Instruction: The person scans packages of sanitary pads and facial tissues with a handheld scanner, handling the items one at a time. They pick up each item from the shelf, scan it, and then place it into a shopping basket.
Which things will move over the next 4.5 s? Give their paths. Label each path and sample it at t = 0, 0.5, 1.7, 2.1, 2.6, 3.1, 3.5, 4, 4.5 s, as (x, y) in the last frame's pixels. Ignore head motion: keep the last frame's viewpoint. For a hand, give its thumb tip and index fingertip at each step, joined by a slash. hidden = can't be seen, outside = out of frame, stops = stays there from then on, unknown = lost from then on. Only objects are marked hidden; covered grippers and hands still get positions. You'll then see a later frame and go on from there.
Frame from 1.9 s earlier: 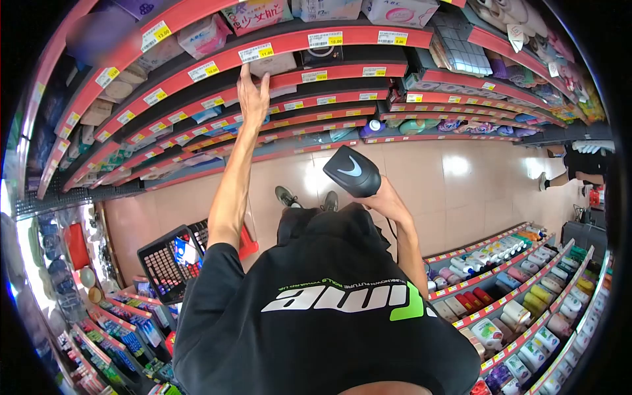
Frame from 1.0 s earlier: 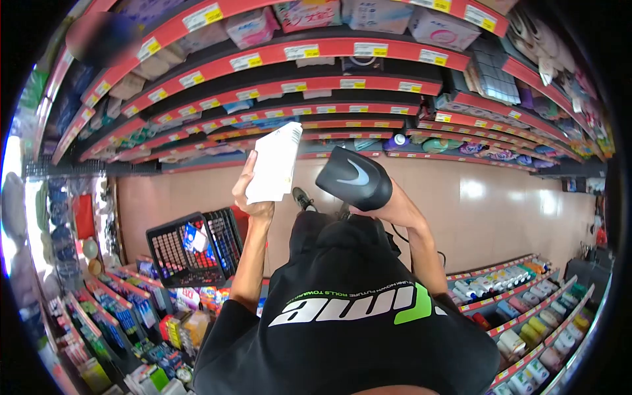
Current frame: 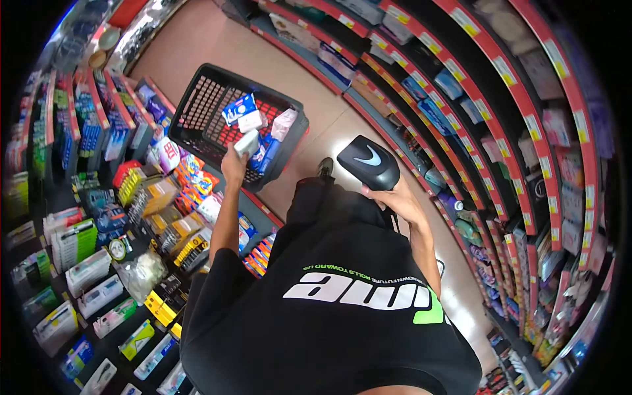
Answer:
black handheld barcode scanner: (369, 163) (368, 151) (489, 269) (492, 256) (450, 207) (346, 154) (358, 153) (441, 180) (486, 269)
white soft pack: (247, 144) hidden hidden hidden (260, 154) stops
white soft pack: hidden hidden (532, 162) (506, 180) (424, 153) (298, 108) (242, 141) (258, 148) (258, 148)
left hand: (246, 152)/(235, 146) (271, 119)/(269, 125) (529, 137)/(520, 123) (482, 161)/(487, 175) (400, 131)/(399, 146) (275, 104)/(288, 108) (237, 141)/(229, 143) (370, 117)/(367, 113) (522, 106)/(537, 115)
right hand: (364, 189)/(367, 176) (360, 176)/(362, 170) (479, 279)/(478, 272) (481, 269)/(482, 261) (442, 237)/(447, 215) (346, 185)/(349, 164) (354, 181)/(358, 159) (426, 206)/(431, 192) (475, 276)/(477, 271)

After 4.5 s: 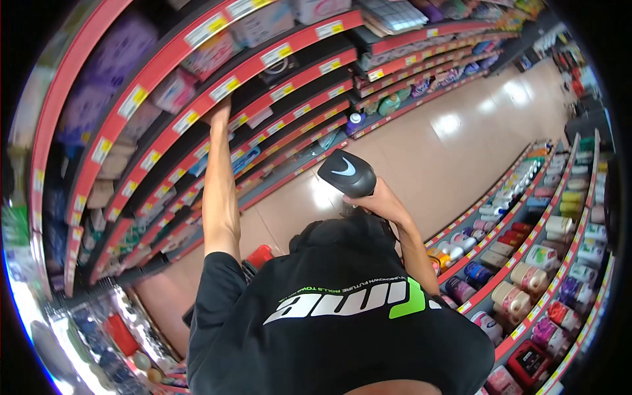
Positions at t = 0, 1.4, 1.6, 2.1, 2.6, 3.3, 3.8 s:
black handheld barcode scanner: (347, 174) (240, 245) (220, 267) (215, 307) (219, 270) (373, 183) (384, 166)
white soft pack: hidden (208, 239) (194, 262) (221, 322) (226, 320) stops
left hand: (196, 98)/(200, 80) (207, 247)/(215, 238) (196, 268)/(203, 258) (232, 322)/(227, 324) (206, 278)/(210, 278) (252, 70)/(241, 59) (249, 62)/(237, 56)
right hand: (345, 199)/(348, 187) (256, 261)/(251, 249) (234, 283)/(230, 271) (227, 318)/(221, 308) (231, 287)/(228, 274) (368, 205)/(370, 193) (384, 190)/(384, 180)

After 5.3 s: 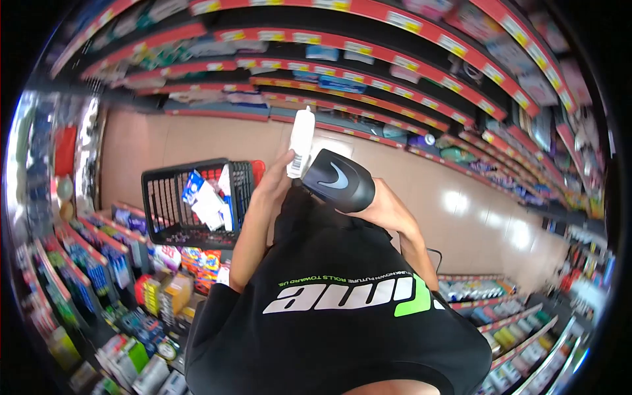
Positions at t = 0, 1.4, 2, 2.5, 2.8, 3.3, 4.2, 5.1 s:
black handheld barcode scanner: (338, 181) (344, 163) (484, 215) (492, 201) (485, 186) (466, 196) (260, 180) (377, 160)
white soft pack: (301, 142) (209, 205) (209, 205) (209, 205) (209, 205) (209, 205) hidden hidden
dark navy and white box: (467, 71) (467, 71) (467, 75) (484, 120) (453, 158) (412, 132) (199, 212) hidden
left hand: (288, 148)/(295, 135) (265, 126)/(264, 124) (483, 82)/(469, 52) (488, 136)/(481, 104) (449, 151)/(453, 158) (424, 117)/(407, 110) (194, 213)/(186, 213) (378, 86)/(374, 74)
right hand: (342, 210)/(340, 186) (349, 195)/(350, 172) (475, 229)/(476, 221) (484, 218)/(486, 208) (476, 207)/(483, 184) (464, 222)/(467, 206) (274, 204)/(264, 181) (372, 191)/(376, 169)

